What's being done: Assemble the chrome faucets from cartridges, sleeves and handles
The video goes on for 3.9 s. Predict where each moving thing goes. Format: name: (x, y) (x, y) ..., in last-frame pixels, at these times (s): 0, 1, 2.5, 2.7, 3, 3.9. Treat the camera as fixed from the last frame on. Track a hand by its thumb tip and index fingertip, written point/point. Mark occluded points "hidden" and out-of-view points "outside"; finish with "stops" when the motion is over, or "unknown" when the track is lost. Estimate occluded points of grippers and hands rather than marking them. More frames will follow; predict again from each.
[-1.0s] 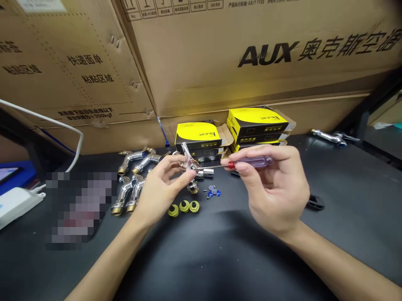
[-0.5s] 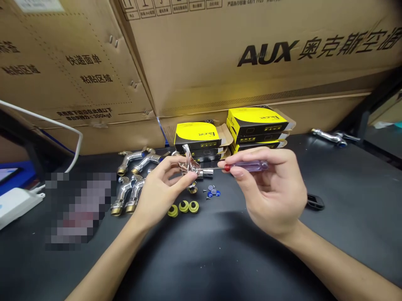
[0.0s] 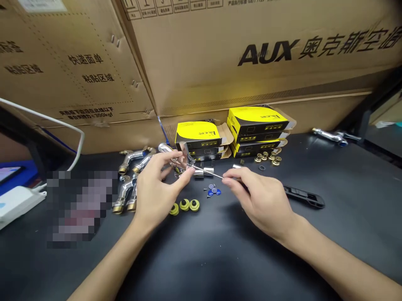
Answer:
chrome faucet with lever handle: (180, 163) (193, 167) (193, 169) (194, 168) (195, 170) (191, 175)
screwdriver with purple and red handle: (222, 177) (221, 187) (231, 187) (223, 178) (238, 189) (229, 192)
left hand: (193, 171)/(183, 157) (202, 183)/(200, 166) (206, 182)/(202, 166) (207, 180)/(198, 163) (205, 181)/(201, 166) (205, 186)/(210, 178)
right hand: (223, 182)/(225, 182) (221, 187)/(223, 199) (220, 189)/(227, 194) (226, 183)/(227, 182) (225, 188)/(223, 194) (224, 190)/(232, 207)

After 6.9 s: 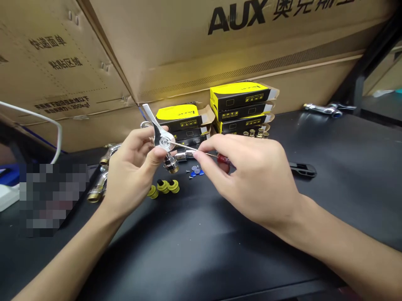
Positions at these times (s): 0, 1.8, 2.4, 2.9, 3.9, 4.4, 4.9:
chrome faucet with lever handle: (162, 140) (163, 149) (155, 146) (142, 145) (151, 146) (153, 144) (157, 141)
screwdriver with purple and red handle: (212, 156) (211, 161) (193, 156) (207, 165) (211, 163) (189, 160) (184, 159)
left hand: (167, 148)/(164, 131) (159, 142)/(172, 144) (168, 153)/(166, 138) (164, 152)/(158, 136) (170, 152)/(164, 138) (165, 154)/(163, 137) (163, 150)/(168, 141)
right hand: (198, 154)/(202, 158) (197, 159)/(199, 166) (206, 158)/(208, 169) (190, 162)/(190, 173) (192, 160)/(202, 174) (189, 158)/(198, 189) (190, 161)/(200, 178)

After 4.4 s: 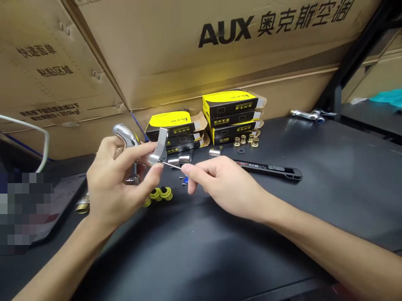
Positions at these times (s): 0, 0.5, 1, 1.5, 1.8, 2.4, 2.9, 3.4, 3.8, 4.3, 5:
chrome faucet with lever handle: (146, 153) (149, 151) (147, 153) (153, 150) (151, 147) (149, 150) (151, 154) (155, 152) (157, 152) (152, 156) (151, 151)
screwdriver with purple and red handle: (182, 169) (177, 168) (180, 169) (176, 164) (179, 163) (181, 167) (182, 167) (184, 167) (186, 167) (184, 173) (207, 160)
left hand: (158, 162)/(156, 146) (156, 159)/(160, 150) (159, 164)/(160, 147) (162, 159)/(161, 149) (159, 158)/(159, 146) (160, 160)/(160, 149) (162, 160)/(159, 156) (159, 157)/(165, 155) (161, 157)/(166, 156) (154, 163)/(161, 154) (153, 156)/(157, 151)
right hand: (181, 167)/(190, 196) (182, 170)/(193, 186) (180, 166)/(208, 196) (179, 169)/(198, 183) (184, 165)/(191, 183) (185, 174)/(200, 188) (190, 166)/(197, 176) (188, 170)/(190, 176) (190, 169)/(193, 175) (184, 171)/(189, 194) (214, 160)/(218, 168)

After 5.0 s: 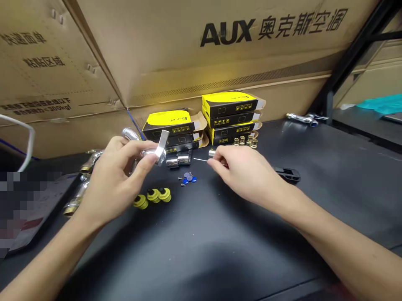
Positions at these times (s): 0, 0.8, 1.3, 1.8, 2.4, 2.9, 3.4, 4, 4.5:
chrome faucet with lever handle: (150, 150) (152, 157) (154, 158) (154, 155) (149, 176) (145, 175) (148, 176) (152, 178) (153, 180)
screwdriver with purple and red handle: (207, 161) (233, 178) stops
brass threaded fitting: (236, 144) (236, 144) (231, 142) (225, 139) (199, 158) (225, 136) (236, 143) (234, 144) (230, 149)
left hand: (152, 155)/(156, 150) (160, 166)/(159, 155) (165, 168)/(161, 153) (158, 156)/(159, 146) (183, 177)/(181, 163) (174, 179)/(170, 155) unknown
right hand: (214, 160)/(219, 169) (240, 138)/(237, 143) (234, 144)/(233, 144) (228, 137)/(226, 134) (205, 156)/(201, 153) (226, 137)/(224, 134) (238, 139)/(236, 139) (234, 142)/(233, 141) (232, 142)/(231, 145)

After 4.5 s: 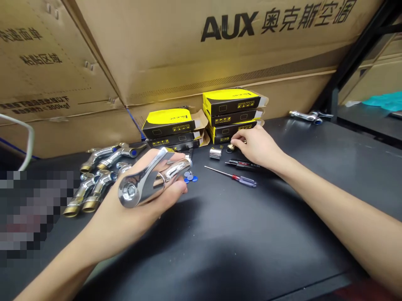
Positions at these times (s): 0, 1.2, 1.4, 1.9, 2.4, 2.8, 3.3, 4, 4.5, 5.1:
chrome faucet with lever handle: (151, 180) (148, 178) (149, 178) (148, 177) (166, 150) (160, 152) (158, 158) (159, 160) (159, 161) (163, 173)
brass threaded fitting: (231, 147) (231, 148) (230, 146) (229, 147) (202, 152) (200, 165) (198, 172) (198, 176) (200, 155) (203, 158)
black rubber washer: hidden hidden hidden hidden (199, 152) (197, 167) (196, 173) (196, 177) (198, 155) hidden
left hand: (187, 182)/(185, 166) (183, 180)/(178, 157) (181, 180)/(177, 158) (186, 178)/(179, 156) (205, 156)/(188, 138) (198, 166)/(187, 172) (202, 170)/(187, 173) (201, 173)/(189, 181) (195, 161)/(189, 154) (198, 171)/(196, 167)
right hand: (234, 140)/(232, 144) (229, 151)/(228, 147) (229, 152)/(228, 151) (228, 152)/(227, 149) (204, 150)/(198, 146) (202, 164)/(196, 158) (201, 171)/(194, 165) (199, 175)/(190, 169) (202, 155)/(200, 151) (205, 152)/(201, 160)

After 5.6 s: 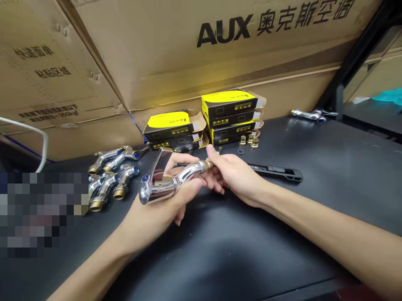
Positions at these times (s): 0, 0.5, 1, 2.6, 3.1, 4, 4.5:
chrome faucet with lever handle: (168, 181) (161, 182) (161, 182) (184, 198) (115, 149) (142, 152) (148, 155)
brass threaded fitting: (208, 165) (204, 164) (203, 163) hidden (154, 133) hidden hidden
left hand: (200, 178)/(194, 163) (193, 181)/(188, 159) (193, 182)/(187, 157) (222, 193)/(210, 190) (70, 122)/(142, 125) (145, 145)/(158, 141) (152, 157)/(163, 152)

